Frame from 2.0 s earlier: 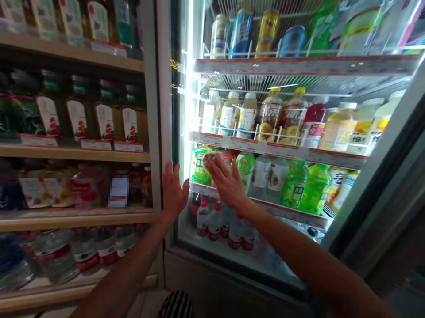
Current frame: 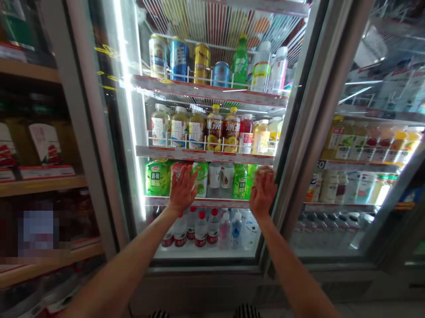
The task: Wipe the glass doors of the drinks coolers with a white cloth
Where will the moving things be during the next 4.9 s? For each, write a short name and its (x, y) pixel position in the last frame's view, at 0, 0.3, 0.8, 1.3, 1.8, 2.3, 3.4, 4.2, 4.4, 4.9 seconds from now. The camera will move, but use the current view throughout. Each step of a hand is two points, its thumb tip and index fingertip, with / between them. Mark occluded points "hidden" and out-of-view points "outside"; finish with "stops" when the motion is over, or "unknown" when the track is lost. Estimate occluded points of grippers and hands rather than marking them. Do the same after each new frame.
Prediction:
white cloth: (264, 174) (239, 172) (237, 169) (255, 170) (235, 160) (197, 155) (164, 154) (161, 147) (213, 168) (208, 179)
left hand: (196, 186)/(197, 171) (196, 186)/(197, 172) (218, 185)/(222, 169) (247, 180)/(257, 171) (231, 173)/(240, 161) (204, 167)/(206, 153) (179, 164)/(173, 149) (179, 158)/(173, 143) (208, 177)/(216, 167) (202, 190)/(211, 182)
right hand: (250, 187)/(255, 175) (236, 187)/(235, 174) (228, 186)/(228, 171) (268, 169)/(276, 156) (264, 170)/(273, 157) (263, 171)/(273, 158) (246, 172)/(250, 158) stops

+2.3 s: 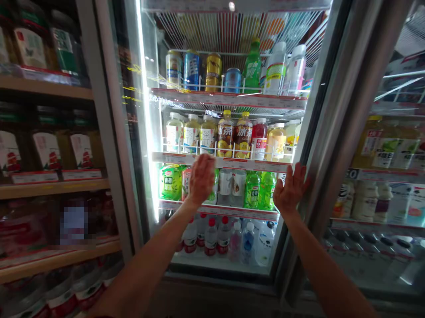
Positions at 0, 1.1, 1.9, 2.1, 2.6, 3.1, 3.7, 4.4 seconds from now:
white cloth: (207, 163) (174, 161) (171, 155) (223, 176) (217, 187) (207, 196) (163, 196) (163, 187)
left hand: (213, 174)/(215, 161) (188, 171)/(183, 157) (189, 165)/(183, 151) (217, 185)/(226, 175) (212, 198)/(221, 190) (204, 206)/(212, 199) (174, 205)/(173, 194) (174, 196)/(170, 185)
right hand: (279, 180)/(290, 166) (258, 181)/(262, 166) stops

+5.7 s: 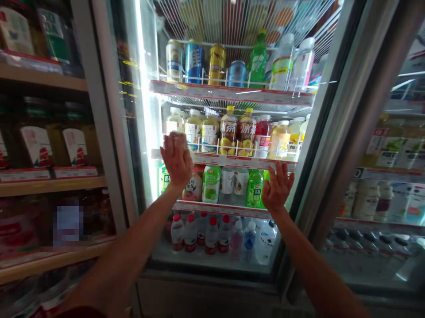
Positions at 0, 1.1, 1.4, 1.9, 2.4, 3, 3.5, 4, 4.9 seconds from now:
white cloth: (178, 141) (241, 173) (299, 181) (286, 201) (265, 209) (252, 178) (278, 152) (315, 129) (318, 100)
left hand: (192, 155)/(189, 139) (210, 183)/(209, 167) (211, 189)/(212, 175) (212, 189)/(212, 175) (211, 199)/(213, 187) (208, 184)/(210, 170) (200, 160)/(193, 141) (199, 158)/(193, 139) (206, 145)/(201, 123)
right hand: (267, 181)/(270, 167) (242, 186)/(242, 172) (282, 189)/(299, 178) (271, 209)/(286, 199) (255, 221)/(264, 209) (254, 190)/(254, 175) (271, 165)/(279, 147) (294, 142)/(314, 124) (298, 117)/(318, 94)

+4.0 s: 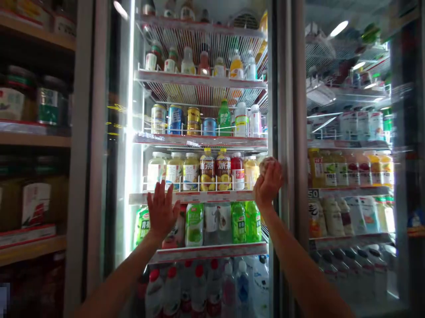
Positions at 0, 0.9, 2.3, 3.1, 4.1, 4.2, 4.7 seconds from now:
white cloth: (268, 166) (265, 147) (196, 155) (156, 152) (131, 162) (116, 162) (138, 164)
left hand: (178, 200)/(173, 184) (185, 187)/(179, 170) (204, 163)/(200, 148) (162, 161)/(162, 149) (136, 171)/(132, 158) (128, 169)/(117, 157) (149, 171)/(139, 158)
right hand: (257, 177)/(267, 163) (255, 158)/(263, 143) (212, 172)/(215, 151) (227, 168)/(227, 155) (226, 172)/(227, 158) stops

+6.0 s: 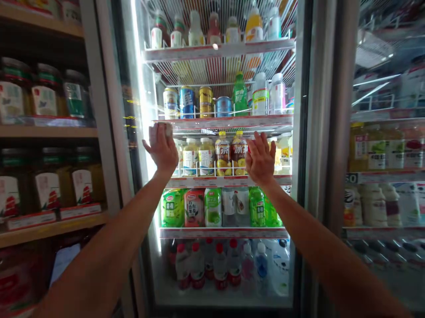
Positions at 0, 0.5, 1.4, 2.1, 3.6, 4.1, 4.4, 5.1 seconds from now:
white cloth: (161, 133) (161, 132) (165, 142) (226, 174) (211, 161) (219, 158) (209, 144) (277, 123)
left hand: (177, 138)/(168, 125) (176, 141)/(169, 123) (179, 150)/(171, 134) (218, 179)/(225, 170) (207, 172)/(214, 161) (216, 169)/(226, 157) (211, 159)/(204, 138) unknown
right hand: (248, 153)/(246, 138) (248, 154)/(246, 138) (248, 154)/(246, 139) (248, 154)/(246, 139) (249, 154)/(246, 140) (249, 154)/(247, 140) (214, 161)/(211, 145) (269, 133)/(277, 113)

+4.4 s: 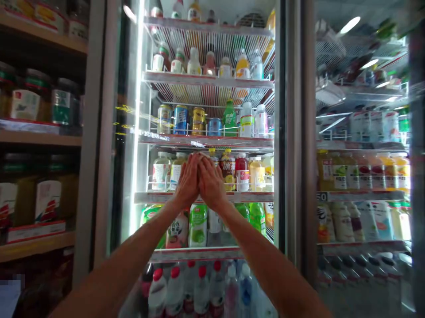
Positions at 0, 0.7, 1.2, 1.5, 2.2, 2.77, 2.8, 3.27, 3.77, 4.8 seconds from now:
white cloth: (199, 161) (260, 147) (246, 148) (265, 157) (244, 158) (220, 171) (217, 172) (221, 175) (240, 175) (262, 170)
right hand: (203, 178)/(201, 163) (253, 155)/(260, 138) (240, 157)/(244, 141) (255, 165)/(260, 149) (237, 169)/(243, 151) (222, 181)/(221, 164) (217, 184)/(214, 167) (229, 184)/(227, 168) (242, 185)/(240, 170) (259, 180)/(264, 165)

